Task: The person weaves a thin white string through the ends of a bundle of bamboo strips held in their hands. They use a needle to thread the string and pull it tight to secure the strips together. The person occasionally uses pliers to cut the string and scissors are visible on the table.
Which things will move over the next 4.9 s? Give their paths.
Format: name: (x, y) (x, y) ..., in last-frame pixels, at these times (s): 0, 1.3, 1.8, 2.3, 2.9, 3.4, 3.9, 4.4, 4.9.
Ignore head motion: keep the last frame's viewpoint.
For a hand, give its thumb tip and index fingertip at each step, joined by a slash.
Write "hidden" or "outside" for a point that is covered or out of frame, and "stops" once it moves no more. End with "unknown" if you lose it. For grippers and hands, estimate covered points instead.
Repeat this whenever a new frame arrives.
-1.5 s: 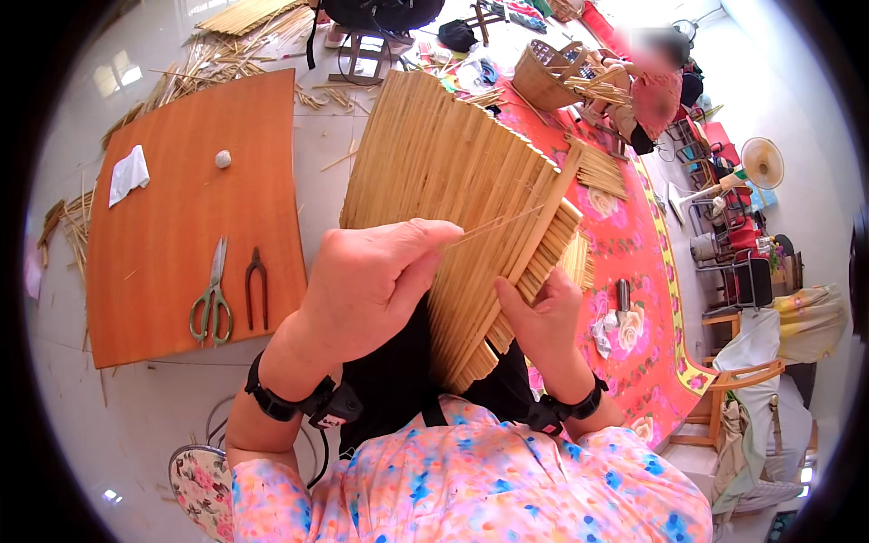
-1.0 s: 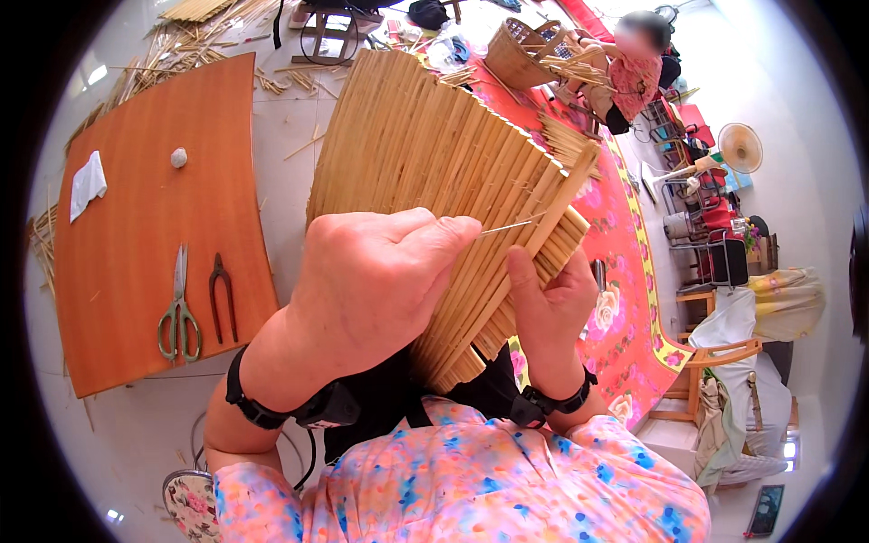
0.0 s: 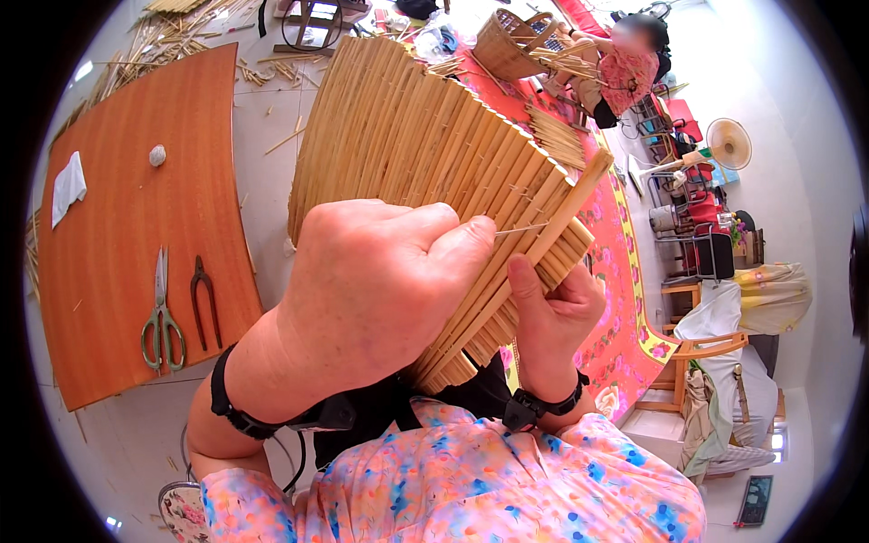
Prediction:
stitched bamboo strip panel: (437, 185) (441, 188) (439, 186) (438, 188) (444, 185) (454, 207) (463, 209) (481, 190) (452, 190)
metal sewing needle: (516, 229) (519, 229) (519, 226) (520, 227) (400, 251) (424, 242) (448, 233) (471, 224) (530, 231)
thin white string: hidden hidden (514, 233) (517, 234) (374, 331) (338, 364) (335, 359) (425, 341) hidden
left hand: (452, 249)/(477, 227) (448, 255)/(484, 229) (442, 248)/(480, 224) (440, 254)/(481, 228) (339, 268)/(390, 244) (285, 312)/(330, 269) (281, 309)/(323, 269) (409, 250)/(459, 222) (450, 254)/(491, 231)
right hand: (513, 256)/(524, 239) (508, 259)/(518, 236) (504, 255)/(514, 250) (503, 262)/(512, 240) (430, 285)/(480, 233) (424, 329)/(447, 248) (436, 323)/(456, 247) (460, 261)/(504, 214) (500, 255)/(521, 260)

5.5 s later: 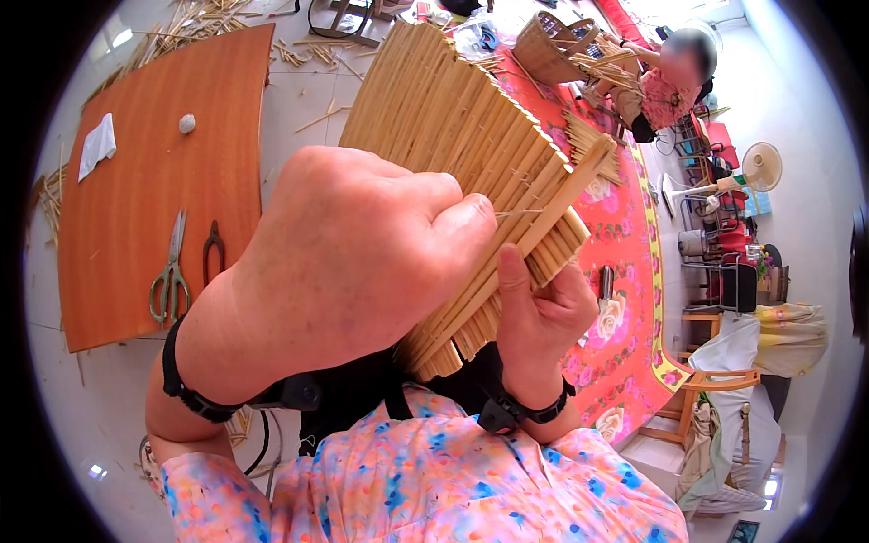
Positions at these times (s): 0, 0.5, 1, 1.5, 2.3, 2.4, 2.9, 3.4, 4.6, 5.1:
metal sewing needle: (517, 212) (516, 211) (515, 212) (515, 212) (446, 205) (430, 207) hidden hidden hidden (434, 233)
right hand: (504, 251)/(520, 239) (498, 252)/(518, 231) (499, 245)/(518, 239) (498, 252)/(516, 239) (451, 270)/(502, 207) (447, 276)/(498, 209) (416, 306)/(468, 207) (411, 311)/(459, 206) (405, 305)/(457, 213) (414, 311)/(476, 210)

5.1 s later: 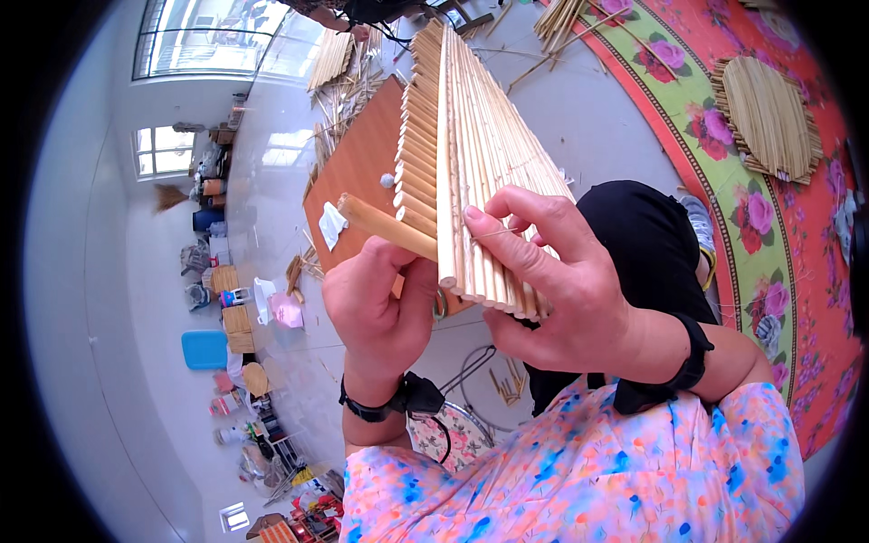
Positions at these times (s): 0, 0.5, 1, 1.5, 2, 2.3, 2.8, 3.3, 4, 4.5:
stitched bamboo strip panel: (478, 160) (478, 158) (471, 160) (528, 175) (670, 88) (656, 75) (611, 170) (600, 216) (624, 203) (601, 156)
dark red-handled pliers: (453, 262) (453, 262) (453, 262) (453, 262) (453, 262) (453, 262) (453, 262) (453, 262) (462, 239) (644, 277)
metal sewing needle: (494, 231) (514, 230) hidden hidden hidden hidden hidden hidden hidden hidden
left hand: (427, 249)/(422, 245) (438, 260)/(382, 219) (420, 184)/(450, 159) (396, 151)/(381, 122) (607, 164)/(581, 136) (639, 181)/(619, 147) (659, 250)/(638, 234) (501, 229)/(484, 211) (449, 239)/(462, 239) (662, 288)/(641, 288)
right hand: (508, 301)/(469, 217) (514, 292)/(472, 213) (506, 286)/(469, 224) (538, 322)/(524, 289) outside/(639, 66) (659, 7)/(640, 56) (631, 138)/(638, 161) (676, 163)/(671, 168) (675, 120)/(675, 132) (658, 112)/(691, 137)

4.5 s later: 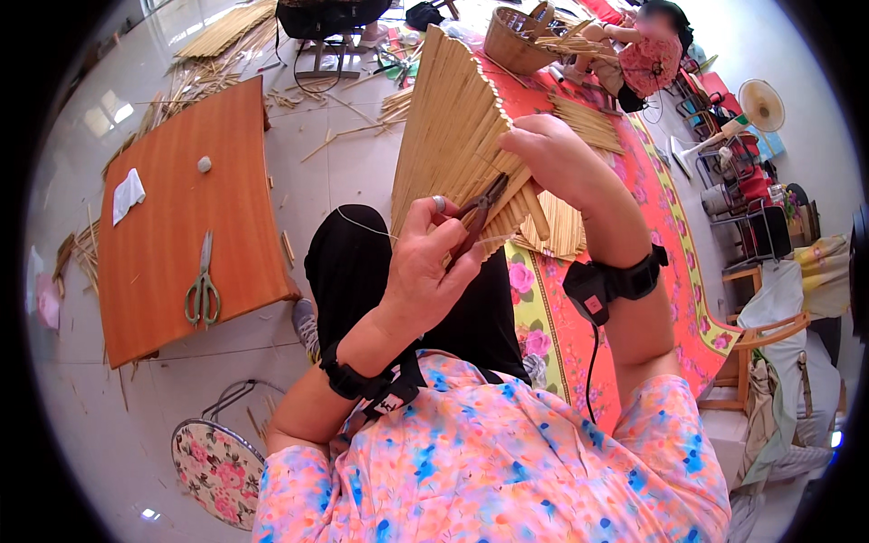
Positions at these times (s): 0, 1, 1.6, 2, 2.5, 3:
stitched bamboo strip panel: (455, 149) (430, 175) (411, 186) (414, 182) (405, 151) (420, 149)
dark red-handled pliers: (475, 217) (299, 210) (291, 221) (237, 255) stops
thin white string: (380, 232) (390, 164) (400, 176) (400, 176) (426, 193) (452, 211)
left hand: (474, 250)/(457, 250) (323, 250)/(309, 250) (299, 245)/(305, 233) (252, 262)/(239, 260) (456, 213)/(451, 192) (455, 210)/(453, 202)
right hand: (499, 136)/(510, 159) (488, 141)/(496, 124) (459, 179)/(423, 149) (462, 151)/(452, 99) (450, 162)/(471, 116) (447, 171)/(459, 130)

